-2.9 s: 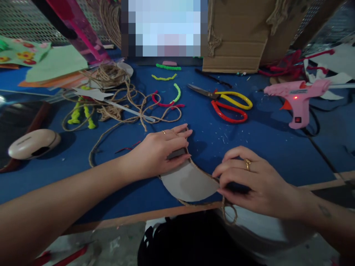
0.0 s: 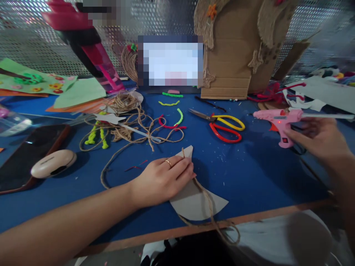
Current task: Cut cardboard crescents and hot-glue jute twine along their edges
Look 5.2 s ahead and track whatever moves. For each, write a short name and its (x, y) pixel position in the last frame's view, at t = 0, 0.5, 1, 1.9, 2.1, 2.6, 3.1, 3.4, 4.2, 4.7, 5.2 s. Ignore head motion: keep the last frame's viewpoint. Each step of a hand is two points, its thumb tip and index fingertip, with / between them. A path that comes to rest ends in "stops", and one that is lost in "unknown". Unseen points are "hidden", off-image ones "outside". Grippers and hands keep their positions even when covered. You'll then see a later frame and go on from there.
length of jute twine: (209, 198) (209, 198) (205, 194) (204, 196) (204, 197) (204, 198) (203, 197) (203, 196) (204, 196) (203, 193) (203, 191)
left hand: (193, 175)/(194, 168) (194, 173)/(191, 171) (191, 174)/(191, 173) (189, 178)/(193, 169) (192, 179)/(193, 169) (191, 178)/(193, 167) (191, 177)/(193, 169) (191, 177)/(193, 168) (192, 171)/(195, 160) stops
right hand: (283, 130)/(296, 128) (217, 162)/(210, 154) (194, 153)/(191, 151) (195, 153)/(195, 153) (195, 150)/(196, 151) (195, 150)/(196, 151) (194, 148)/(195, 149) (195, 145)/(194, 147) (196, 149)/(194, 150) (197, 146)/(195, 146) (201, 148)/(196, 150)

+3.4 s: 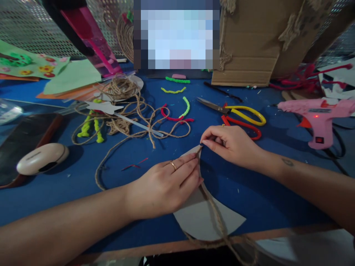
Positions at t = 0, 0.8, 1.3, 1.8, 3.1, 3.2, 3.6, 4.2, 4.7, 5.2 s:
left hand: (199, 182)/(202, 171) (201, 174)/(204, 161) (199, 175)/(204, 162) (199, 175)/(202, 161) (195, 183)/(202, 173) (194, 186)/(203, 176) (191, 191)/(204, 179) (191, 191)/(203, 178) (190, 200)/(203, 182) (192, 197)/(203, 181)
right hand: (204, 143)/(203, 144) (205, 147)/(203, 147) (206, 143)/(204, 143) (211, 146)/(206, 148) (210, 150)/(202, 152) (210, 150)/(202, 151) (210, 151)/(202, 152) (209, 150)/(204, 153) (210, 152)/(202, 152) (211, 156)/(212, 158)

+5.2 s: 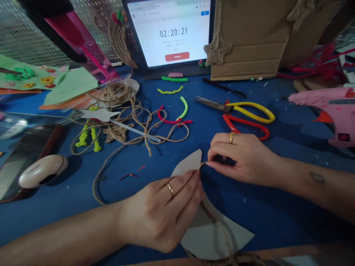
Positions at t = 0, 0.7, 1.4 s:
grey cardboard crescent: (202, 225) (204, 233) (205, 232)
length of jute twine: (219, 221) (220, 225) (226, 232)
right hand: (212, 162)/(213, 163) (215, 187)/(213, 188) unknown

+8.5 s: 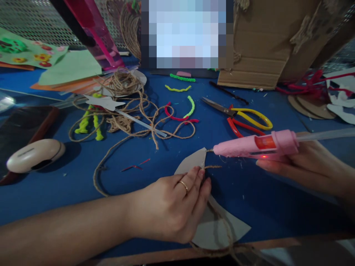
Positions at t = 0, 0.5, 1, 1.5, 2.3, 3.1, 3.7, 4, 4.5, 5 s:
length of jute twine: (222, 214) (223, 215) (223, 215) (223, 214) (223, 215) (223, 215) (224, 222) (225, 223) stops
pink hot glue gun: hidden (264, 145) (265, 155) (268, 158) (263, 157) (269, 155) (271, 145) (272, 140) (339, 122) (325, 120)

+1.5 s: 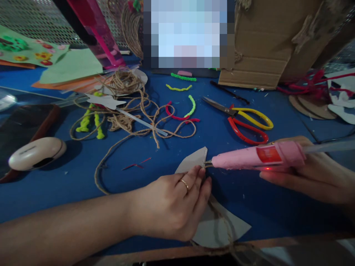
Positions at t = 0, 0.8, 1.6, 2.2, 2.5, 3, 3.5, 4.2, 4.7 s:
length of jute twine: (223, 213) (223, 213) (224, 214) (225, 221) (226, 222) (227, 223) (227, 223) (226, 219) (225, 216)
pink hot glue gun: (268, 157) (264, 156) (270, 154) (272, 144) (273, 139) (340, 122) (326, 120) stops

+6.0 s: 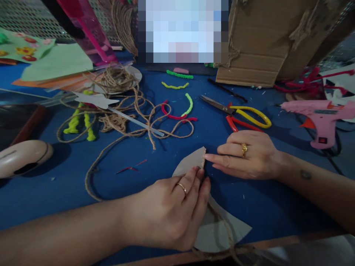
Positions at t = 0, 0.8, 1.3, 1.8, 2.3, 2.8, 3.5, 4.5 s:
right hand: (218, 165)/(208, 158) (216, 165)/(205, 156) (215, 161)/(205, 152) (215, 162)/(205, 152) (215, 162)/(204, 152) (220, 168)/(208, 160) (220, 170)/(207, 163) (219, 171)/(208, 163)

